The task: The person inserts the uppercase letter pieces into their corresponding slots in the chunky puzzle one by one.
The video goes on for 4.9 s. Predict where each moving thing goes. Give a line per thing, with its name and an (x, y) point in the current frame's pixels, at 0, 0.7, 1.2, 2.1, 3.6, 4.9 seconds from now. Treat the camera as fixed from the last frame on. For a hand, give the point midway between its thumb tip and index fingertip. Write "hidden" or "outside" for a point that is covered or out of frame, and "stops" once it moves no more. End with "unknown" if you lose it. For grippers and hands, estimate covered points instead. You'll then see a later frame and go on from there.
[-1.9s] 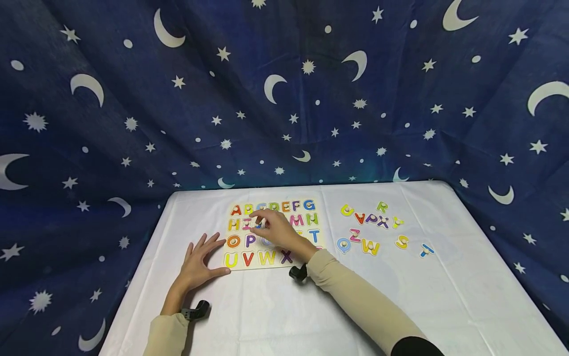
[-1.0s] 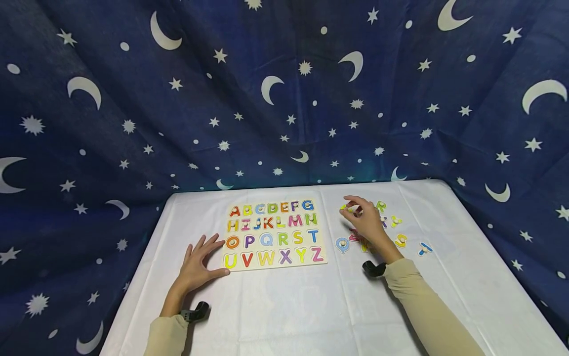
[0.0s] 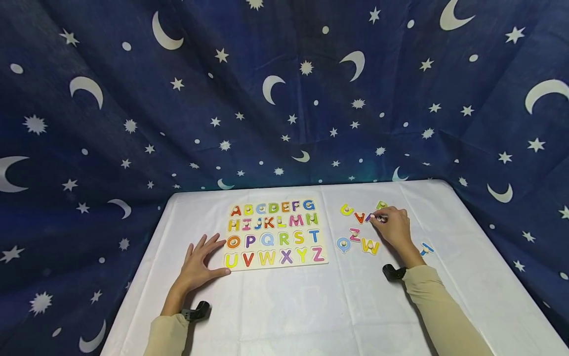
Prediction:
purple letter P piece: (371, 218) (365, 210) (338, 206) (264, 228) (250, 240) (249, 240)
right hand: (377, 218) (371, 209) (340, 205) (265, 226) (249, 240) (320, 231)

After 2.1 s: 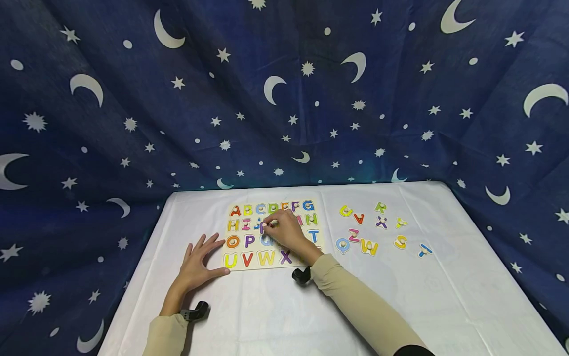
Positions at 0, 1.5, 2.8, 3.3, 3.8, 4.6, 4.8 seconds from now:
purple letter P piece: (264, 228) (249, 241) stops
light blue letter Q piece: (343, 245) (343, 245) (343, 245) (343, 245) (342, 244) (336, 240) (321, 235)
right hand: (265, 226) (249, 240) (319, 231) (343, 241) (345, 246) (338, 240) (324, 234)

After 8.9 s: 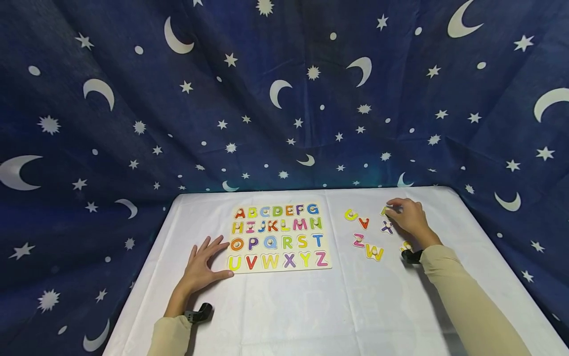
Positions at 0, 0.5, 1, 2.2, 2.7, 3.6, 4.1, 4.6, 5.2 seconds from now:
green letter R piece: (387, 211) (386, 210) (375, 207) (286, 239) stops
right hand: (390, 209) (392, 212) (380, 205) (287, 237) (288, 241) (288, 242) (297, 234) (365, 228) (412, 249)

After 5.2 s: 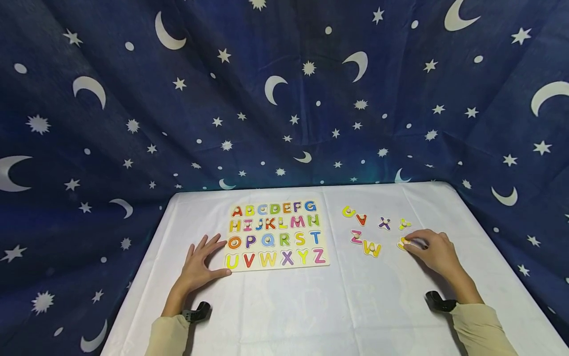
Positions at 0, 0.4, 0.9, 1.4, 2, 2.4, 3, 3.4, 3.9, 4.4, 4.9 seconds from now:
yellow-orange letter S piece: (404, 243) (403, 243) (392, 233) (352, 221) (312, 224) (299, 237) stops
right hand: (410, 245) (410, 245) (397, 233) (356, 221) (314, 226) (301, 237) (300, 240) (300, 239) (300, 238) (333, 231) (393, 234)

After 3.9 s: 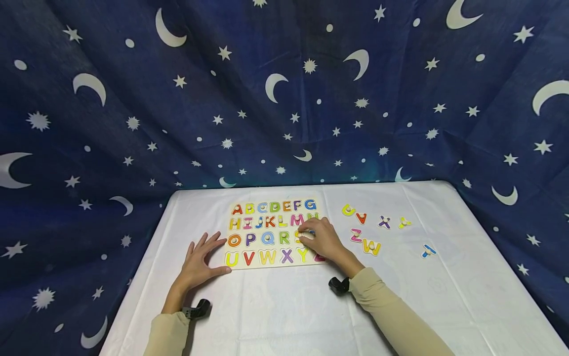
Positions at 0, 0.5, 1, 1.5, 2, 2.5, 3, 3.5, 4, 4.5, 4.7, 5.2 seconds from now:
blue letter T piece: (429, 251) (429, 251) (429, 251) (429, 251) (429, 251) (429, 251) (416, 240) (365, 221) (322, 229) (314, 233) stops
right hand: (300, 236) (333, 230) (393, 233) (428, 248) (433, 253) (433, 253) (422, 241) (369, 221) (325, 228) (316, 235) stops

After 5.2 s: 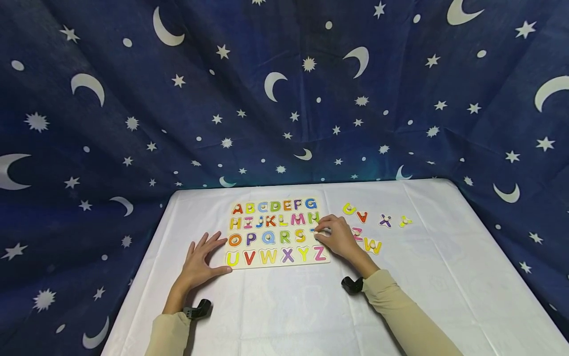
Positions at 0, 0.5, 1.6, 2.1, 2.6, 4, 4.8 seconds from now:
yellow letter U piece: (349, 209) (349, 209) (349, 209) (348, 209) (349, 210) (298, 211) (237, 251)
right hand: (316, 235) (317, 232) (353, 211) (353, 210) (352, 209) (298, 212) (237, 251)

